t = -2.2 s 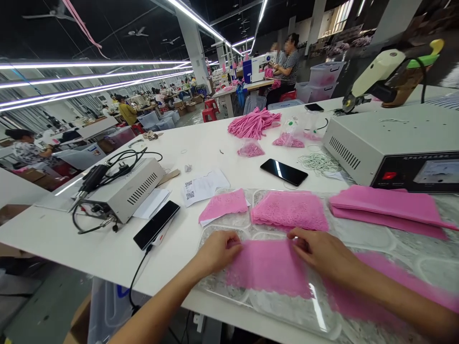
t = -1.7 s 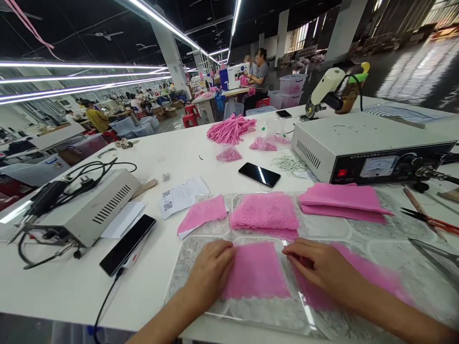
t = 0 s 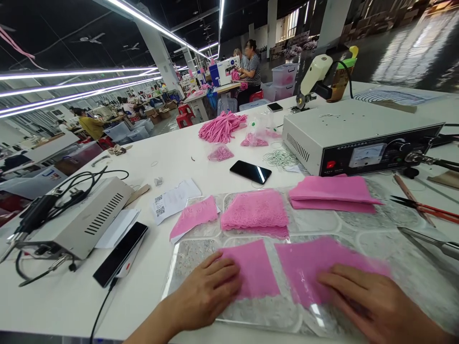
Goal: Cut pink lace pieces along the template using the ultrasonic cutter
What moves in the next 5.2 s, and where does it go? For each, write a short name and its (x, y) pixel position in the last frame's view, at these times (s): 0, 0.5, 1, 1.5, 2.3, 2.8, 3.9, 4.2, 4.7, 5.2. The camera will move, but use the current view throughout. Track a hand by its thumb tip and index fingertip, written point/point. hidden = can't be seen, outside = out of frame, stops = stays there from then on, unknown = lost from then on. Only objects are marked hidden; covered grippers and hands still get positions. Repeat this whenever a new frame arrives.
short pink fabric piece: (250, 270) (254, 281) (241, 285) (233, 290) (234, 286) (239, 280) (263, 280) stops
long tapered pink fabric piece: (323, 268) (323, 268) (323, 268) (323, 268) (323, 268) (323, 268) (323, 268) (336, 267) (336, 271) (334, 271)
left hand: (233, 293)/(245, 284) (264, 263)/(272, 263) (263, 263)/(267, 266) (266, 272)/(274, 267) (256, 267)/(267, 270) (251, 258)/(260, 263) (300, 279)/(317, 275) (298, 280)/(319, 277) (301, 277)/(304, 281) (284, 273)/(294, 286)
right hand: (333, 286)/(316, 285) (300, 284)/(293, 295) (277, 274)/(279, 281) (276, 274)/(283, 286) (278, 274)/(279, 284) (277, 274)/(275, 282) (405, 269)/(392, 261) (382, 257)/(389, 269) (382, 273)/(377, 272) (381, 286)/(377, 270)

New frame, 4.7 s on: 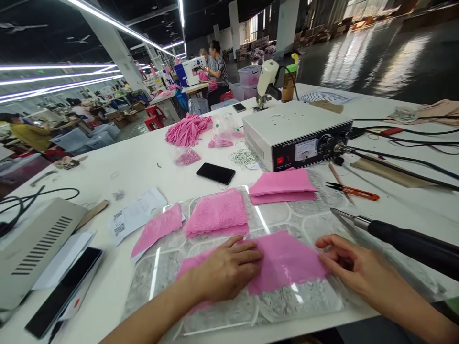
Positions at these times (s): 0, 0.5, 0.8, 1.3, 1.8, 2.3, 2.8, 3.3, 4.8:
long tapered pink fabric piece: (287, 260) (286, 260) (285, 261) (286, 263) (283, 262) (280, 266) stops
left hand: (255, 275)/(260, 276) (242, 274)/(253, 283) (241, 273)/(248, 283) (241, 278)/(251, 287) (248, 269)/(260, 280) (284, 276)/(299, 265) (280, 277)/(294, 261) (291, 262)/(302, 254) (298, 262)/(308, 256)
right hand: (319, 253)/(317, 253) (317, 266)/(317, 251) (318, 267)/(316, 251) (320, 267)/(316, 251) (338, 266)/(327, 253) (356, 284)/(338, 275) (360, 276)/(334, 263) (356, 276)/(333, 262) (358, 275)/(327, 259)

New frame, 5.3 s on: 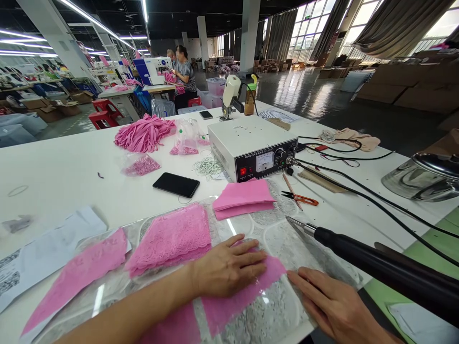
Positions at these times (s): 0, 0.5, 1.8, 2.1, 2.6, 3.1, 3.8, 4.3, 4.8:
left hand: (256, 279)/(265, 268) (251, 273)/(261, 262) (259, 284)/(271, 274) (258, 284)/(272, 275) (259, 281)/(274, 273) (263, 289)/(275, 273) stops

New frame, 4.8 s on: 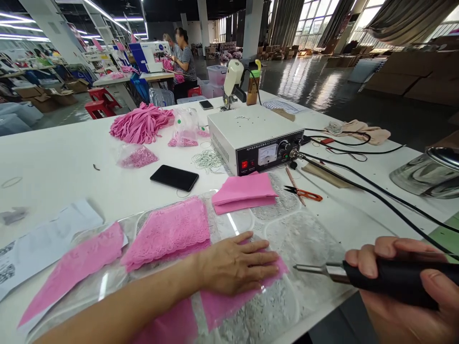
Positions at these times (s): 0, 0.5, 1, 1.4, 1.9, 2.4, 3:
black ultrasonic cutter handpiece: (394, 279) (384, 277) (395, 279) (393, 282) stops
right hand: (423, 258)/(394, 242) (387, 265)/(381, 258) (400, 270)/(386, 256) (398, 273)/(382, 260) (390, 270)/(376, 261) (397, 269)/(384, 258) (386, 270)/(377, 263)

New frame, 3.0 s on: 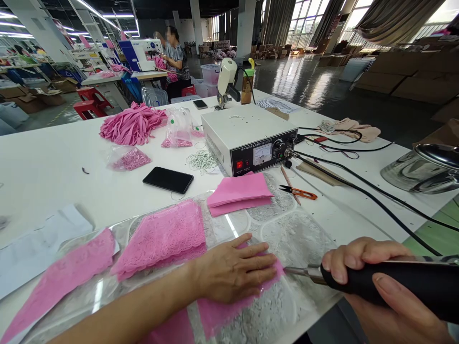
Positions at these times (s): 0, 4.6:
black ultrasonic cutter handpiece: (386, 282) outside
left hand: (263, 294)/(277, 271) outside
right hand: (382, 272)/(373, 265) outside

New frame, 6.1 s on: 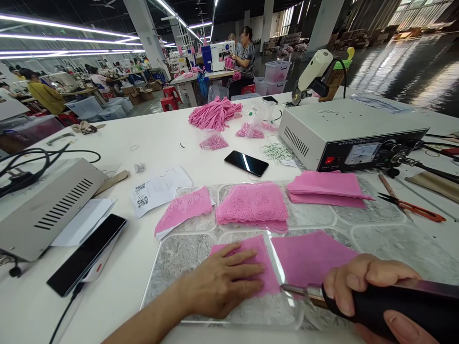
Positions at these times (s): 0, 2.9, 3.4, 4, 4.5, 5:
black ultrasonic cutter handpiece: (380, 306) (214, 320) (205, 326) (320, 251) (365, 239) (368, 236)
left hand: (249, 296)/(261, 287) (182, 302)/(202, 300) (181, 302)/(200, 302) (209, 295)/(220, 288) (256, 269)/(264, 258) (254, 238)/(257, 243)
right hand: (393, 338)/(375, 291) (214, 324)/(221, 300) (200, 327)/(207, 324) (306, 236)/(311, 231) (331, 226)/(331, 221) (326, 224)/(326, 217)

